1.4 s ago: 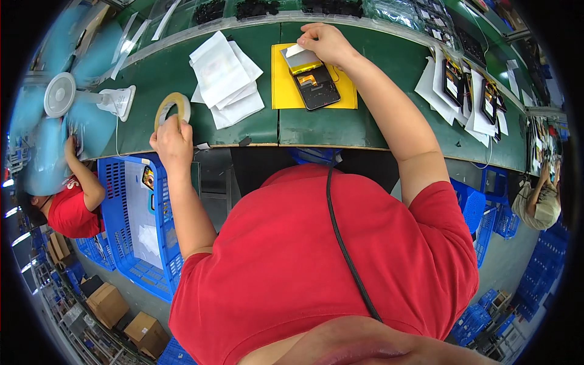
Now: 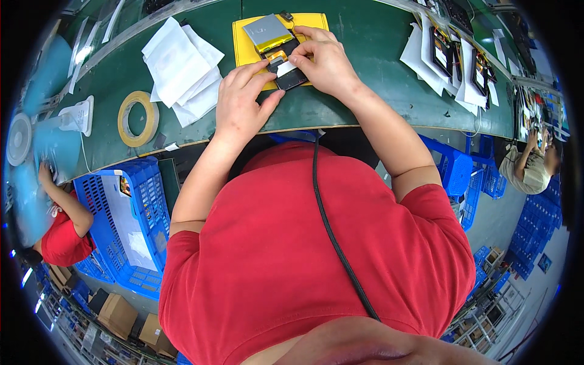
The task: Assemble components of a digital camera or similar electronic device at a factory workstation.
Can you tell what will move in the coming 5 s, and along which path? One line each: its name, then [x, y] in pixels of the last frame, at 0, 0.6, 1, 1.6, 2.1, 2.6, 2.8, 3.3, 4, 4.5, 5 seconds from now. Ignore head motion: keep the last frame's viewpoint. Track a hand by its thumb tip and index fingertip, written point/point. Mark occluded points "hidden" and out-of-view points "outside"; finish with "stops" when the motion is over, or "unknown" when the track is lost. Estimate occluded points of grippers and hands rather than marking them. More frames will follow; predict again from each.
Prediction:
black device housing: [287, 69] [286, 69] [286, 69] [288, 68] [293, 65] [289, 65] [290, 65] [284, 65] [294, 60] [284, 67] [278, 66]
left hand: [279, 94]/[271, 77] [279, 95]/[272, 77] [282, 95]/[282, 71] [283, 94]/[284, 72] [291, 89]/[295, 62] [288, 94]/[288, 82] [290, 94]/[289, 83] [287, 95]/[286, 85] [302, 92]/[293, 88] [290, 96]/[287, 89] [288, 96]/[288, 90]
right hand: [293, 58]/[297, 56] [293, 59]/[298, 56] [294, 61]/[299, 58] [300, 56]/[309, 26] [308, 56]/[309, 52] [305, 57]/[304, 53] [306, 56]/[306, 53] [304, 55]/[304, 53] [305, 49]/[305, 44] [298, 59]/[297, 54] [288, 73]/[298, 65]

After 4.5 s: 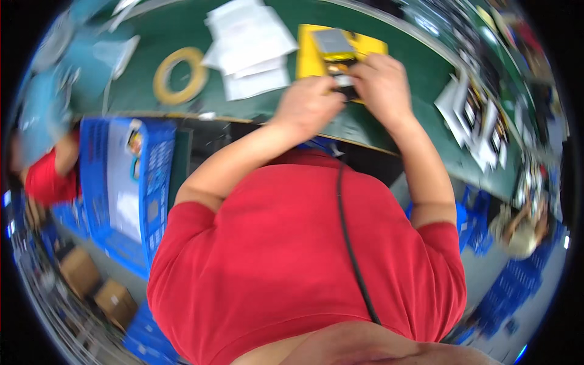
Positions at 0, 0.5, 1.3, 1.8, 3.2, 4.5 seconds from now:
white strip of double-sided tape: [343, 81] [342, 82] hidden hidden [367, 63] [420, 63]
silver and yellow battery with copper coil: [333, 45] [333, 45] [333, 45] [333, 45] [334, 44] [347, 62]
right hand: [357, 78]/[357, 73] [343, 86]/[353, 83] [343, 82]/[347, 79] [345, 84]/[347, 81] [368, 57]/[374, 47] [355, 67]/[368, 53]

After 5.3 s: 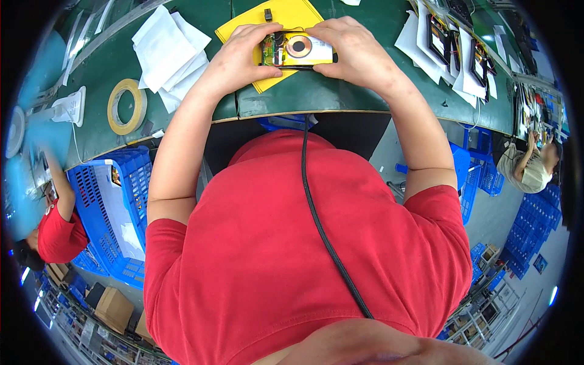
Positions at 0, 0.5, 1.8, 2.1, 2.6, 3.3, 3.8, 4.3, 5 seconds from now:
black device housing: [297, 52] [296, 52] [292, 56] [290, 57] [288, 57] [297, 60] [295, 60] [294, 60] [285, 59]
silver and yellow battery with copper coil: [307, 48] [306, 48] [300, 52] [300, 52] [299, 52] [297, 48] [293, 46] [293, 50] [295, 55]
left hand: [275, 70]/[280, 26] [276, 71]/[277, 26] [271, 72]/[278, 35] [272, 73]/[277, 36] [271, 72]/[277, 34] [291, 71]/[295, 28] [288, 70]/[291, 27] [284, 73]/[298, 34] [272, 73]/[283, 33]
right hand: [321, 60]/[310, 30] [320, 62]/[310, 32] [317, 72]/[320, 30] [320, 76]/[325, 34] [314, 71]/[320, 33] [314, 33]/[311, 27] [325, 57]/[318, 52] [323, 67]/[318, 37] [311, 76]/[314, 36]

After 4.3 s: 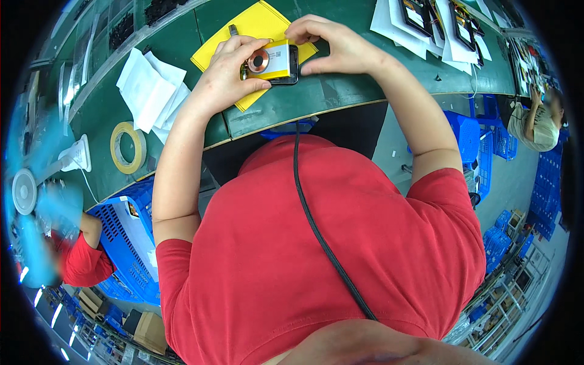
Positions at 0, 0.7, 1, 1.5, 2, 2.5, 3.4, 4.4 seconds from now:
black device housing: [275, 68] [265, 68] [265, 67] [266, 68] [265, 68] [265, 68] [266, 70] [259, 66]
left hand: [265, 84]/[269, 43] [255, 87]/[255, 46] [256, 86]/[256, 47] [255, 89]/[260, 52] [255, 90]/[264, 63] [254, 88]/[263, 64] [254, 87]/[255, 57] [256, 81]/[242, 45]
right hand: [301, 70]/[288, 42] [293, 81]/[285, 41] [289, 83]/[288, 40] [287, 84]/[283, 44] [289, 89]/[280, 44] [294, 91]/[280, 42] [296, 71]/[281, 47] [291, 60]/[286, 50]

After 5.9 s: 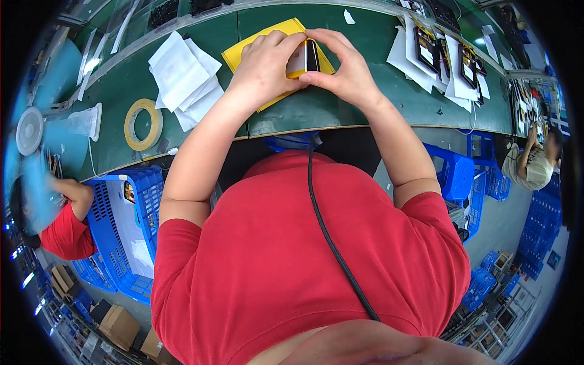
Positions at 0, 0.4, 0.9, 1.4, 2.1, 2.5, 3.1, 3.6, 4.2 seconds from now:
black device housing: [308, 58] [294, 75] [287, 78] [290, 79] stops
silver and yellow battery with copper coil: [296, 59] [298, 71] [293, 75] [297, 76] stops
left hand: [303, 78]/[303, 35] [279, 90]/[283, 49] [263, 96]/[270, 50] [266, 95]/[270, 50] [272, 93]/[276, 46] [274, 94]/[281, 53] [274, 96]/[287, 71] [273, 96]/[286, 73] [276, 98]/[290, 75]
right hand: [303, 76]/[311, 34] [308, 89]/[312, 51] [311, 91]/[304, 53] [311, 93]/[306, 61] [316, 94]/[310, 60] [316, 94]/[307, 61] [309, 97]/[306, 60] [309, 101]/[304, 61] [303, 77]/[307, 56]

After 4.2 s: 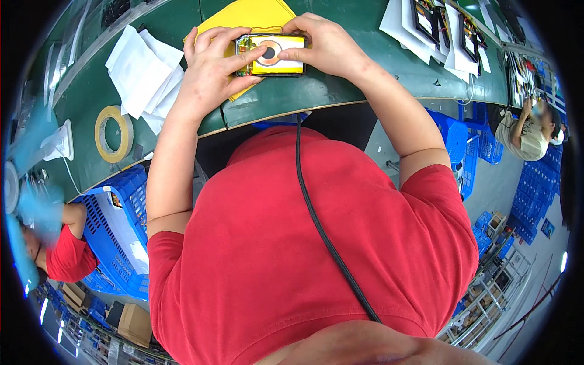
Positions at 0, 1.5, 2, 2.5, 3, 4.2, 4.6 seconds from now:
black device housing: [270, 56] [254, 34] [255, 47] [263, 56] [265, 61] [274, 61] [275, 61]
silver and yellow battery with copper coil: [277, 54] [262, 38] [259, 49] [268, 59] [270, 64] [279, 65] [280, 64]
left hand: [252, 79]/[266, 51] [247, 33]/[243, 25] [235, 27]/[226, 14] [248, 48]/[233, 30] [250, 53]/[255, 38] [262, 62]/[270, 46] [263, 64]/[272, 47]
right hand: [281, 52]/[284, 27] [261, 47]/[271, 34] [262, 53]/[270, 42] [270, 33]/[267, 23] [285, 51]/[274, 43] [300, 61]/[300, 57] [301, 63]/[299, 57]

